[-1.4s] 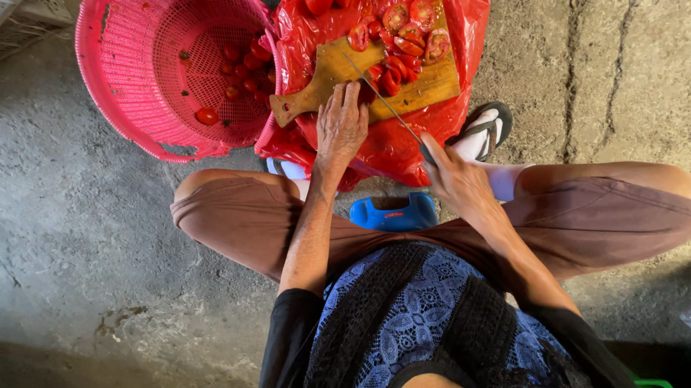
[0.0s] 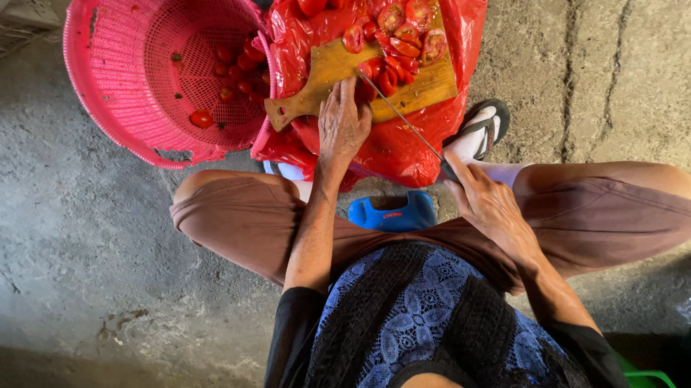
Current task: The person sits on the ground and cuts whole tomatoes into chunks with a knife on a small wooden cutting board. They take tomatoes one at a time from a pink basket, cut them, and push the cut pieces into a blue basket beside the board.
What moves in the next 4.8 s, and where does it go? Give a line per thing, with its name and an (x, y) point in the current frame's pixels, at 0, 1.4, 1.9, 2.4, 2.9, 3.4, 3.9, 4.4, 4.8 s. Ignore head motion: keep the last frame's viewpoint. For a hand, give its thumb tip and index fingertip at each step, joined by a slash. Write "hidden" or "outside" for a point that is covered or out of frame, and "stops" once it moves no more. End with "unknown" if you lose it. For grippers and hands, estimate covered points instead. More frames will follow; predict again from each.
long kitchen knife with dark handle: (409, 127) (402, 126) (405, 128) (405, 111) (408, 128) (380, 97) (372, 96) (412, 127) (408, 130)
left hand: (362, 105)/(352, 75) (358, 107)/(351, 85) (361, 102)/(355, 89) (352, 81)/(343, 82) (355, 99)/(350, 76) (361, 101)/(352, 84) (363, 103)/(357, 87) (364, 103)/(352, 92) (358, 107)/(345, 86)
right hand: (449, 186)/(451, 151) (444, 183)/(443, 148) (440, 175)/(438, 144) (438, 162)/(439, 130) (444, 184)/(445, 149) (417, 153)/(418, 119) (408, 148)/(409, 115) (451, 181)/(450, 146) (447, 181)/(445, 148)

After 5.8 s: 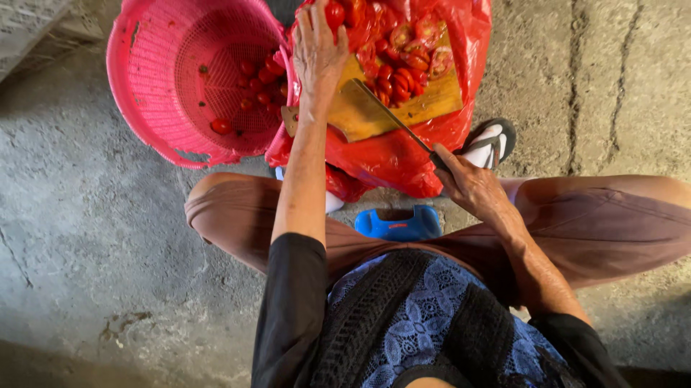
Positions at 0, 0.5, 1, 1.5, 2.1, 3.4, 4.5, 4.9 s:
long kitchen knife with dark handle: (401, 124) (396, 120) (400, 121) (394, 128) (408, 147) (408, 139) (401, 135) (410, 142)
red tomato: (334, 14) (321, 44) (357, 108) (361, 113) (358, 114) (349, 108) (347, 102) (361, 110)
left hand: (339, 26)/outside (327, 51)/(314, 35) (363, 115)/(345, 93) (366, 120)/(353, 98) (360, 120)/(351, 102) (341, 118)/(334, 105) (348, 109)/(338, 93) (362, 121)/(354, 97)
right hand: (438, 176)/(436, 146) (429, 168)/(431, 138) (435, 179)/(438, 147) (429, 184)/(429, 150) (443, 199)/(443, 168) (439, 190)/(442, 161) (435, 185)/(437, 156) (446, 200)/(449, 167)

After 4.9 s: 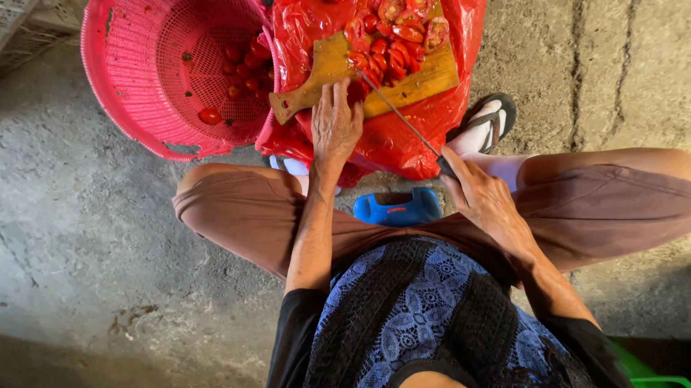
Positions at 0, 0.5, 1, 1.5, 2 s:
long kitchen knife with dark handle: (406, 123) (367, 85) (407, 128) (394, 108) (370, 101)
red tomato: (354, 92) (360, 98) (365, 100) (361, 101) (362, 106)
left hand: (356, 103)/(345, 78) (366, 102)/(359, 82) (361, 112)/(353, 88) stops
right hand: (446, 181)/(447, 147) (406, 137)/(404, 101) (449, 183)/(445, 149) (437, 166)/(434, 129) (412, 154)/(409, 120)

